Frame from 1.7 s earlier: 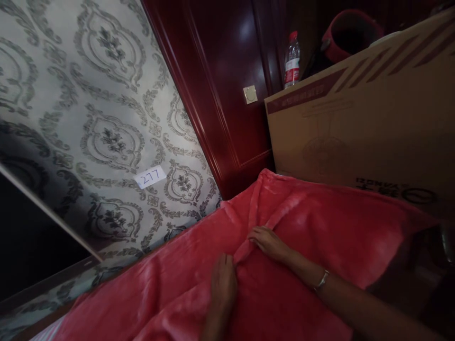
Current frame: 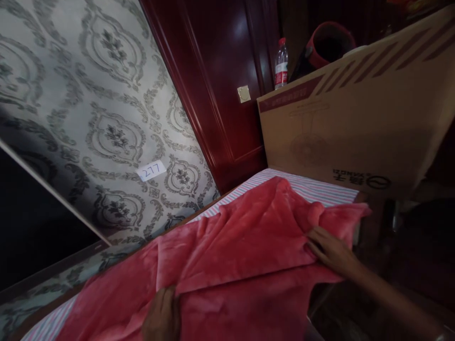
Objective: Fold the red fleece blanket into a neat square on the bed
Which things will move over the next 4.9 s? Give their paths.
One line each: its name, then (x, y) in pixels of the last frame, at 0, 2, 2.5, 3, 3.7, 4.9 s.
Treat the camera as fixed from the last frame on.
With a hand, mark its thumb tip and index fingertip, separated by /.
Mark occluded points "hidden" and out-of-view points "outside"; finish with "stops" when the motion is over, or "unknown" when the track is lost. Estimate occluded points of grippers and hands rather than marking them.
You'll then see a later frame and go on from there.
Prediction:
red fleece blanket: (217, 270) (213, 282) (211, 278) (211, 277) (201, 271) (204, 257)
left hand: (174, 297)/(178, 287) (183, 312)/(183, 307) (184, 308)/(184, 312) (182, 308)/(184, 308) (127, 265)/(128, 268) (174, 230)/(178, 230)

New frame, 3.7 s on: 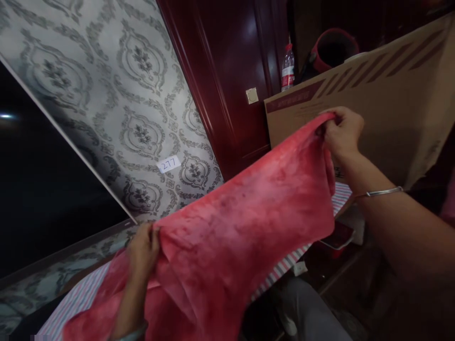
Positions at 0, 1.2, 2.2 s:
red fleece blanket: (210, 239) (212, 236) (196, 246)
left hand: (157, 228)/(157, 232) (186, 213)/(189, 214) (196, 270)/(205, 268)

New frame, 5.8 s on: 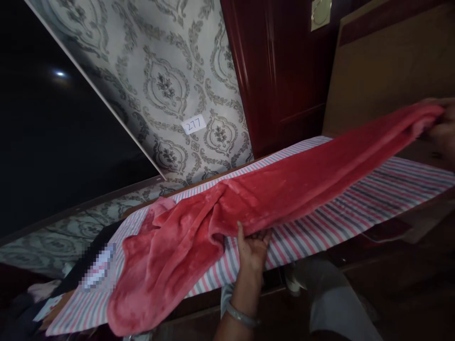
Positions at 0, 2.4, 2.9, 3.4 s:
red fleece blanket: (238, 207) (249, 189) (247, 191) (240, 197)
left hand: (241, 220)/(251, 219) (246, 220)/(244, 220) (252, 220)/(249, 221) (257, 228)/(254, 234)

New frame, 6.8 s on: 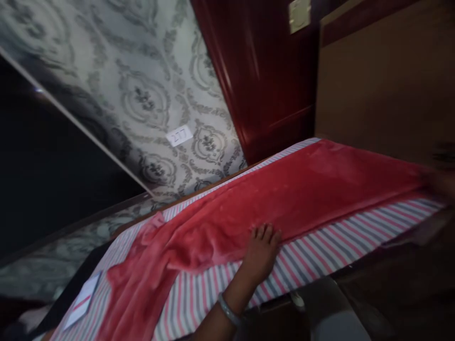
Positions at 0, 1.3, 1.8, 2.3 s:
red fleece blanket: (238, 218) (219, 235) (222, 232) (224, 230)
left hand: (275, 247)/(278, 232) (115, 299)/(106, 293) (130, 273)/(129, 262) (122, 268)/(124, 261)

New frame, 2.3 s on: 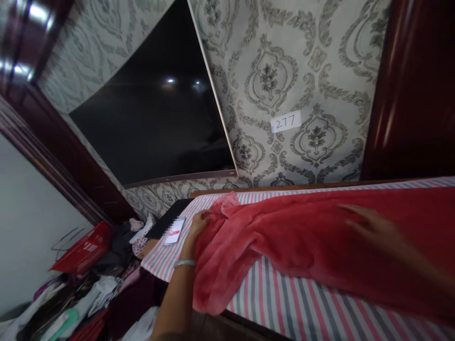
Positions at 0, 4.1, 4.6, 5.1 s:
red fleece blanket: (327, 237) (324, 262) (311, 259) (296, 256)
left hand: (211, 218)/(212, 213) (193, 268)/(194, 277) (193, 269)/(189, 278) (196, 277)/(195, 281)

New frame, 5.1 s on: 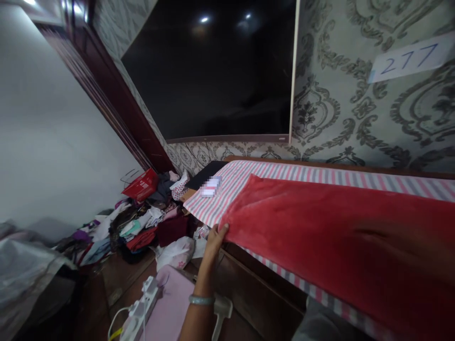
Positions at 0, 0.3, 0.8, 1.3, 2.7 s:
red fleece blanket: (352, 237) (316, 230) (282, 220) (261, 206) (270, 209)
left hand: (230, 225)/(227, 228) (229, 226)/(228, 226) (229, 227)/(226, 228) (213, 202)/(211, 203) (213, 203)/(206, 200)
right hand: (346, 224)/(335, 222) (282, 184)/(277, 177) (253, 183)/(253, 181) (245, 159)/(245, 159) (250, 173)/(248, 166)

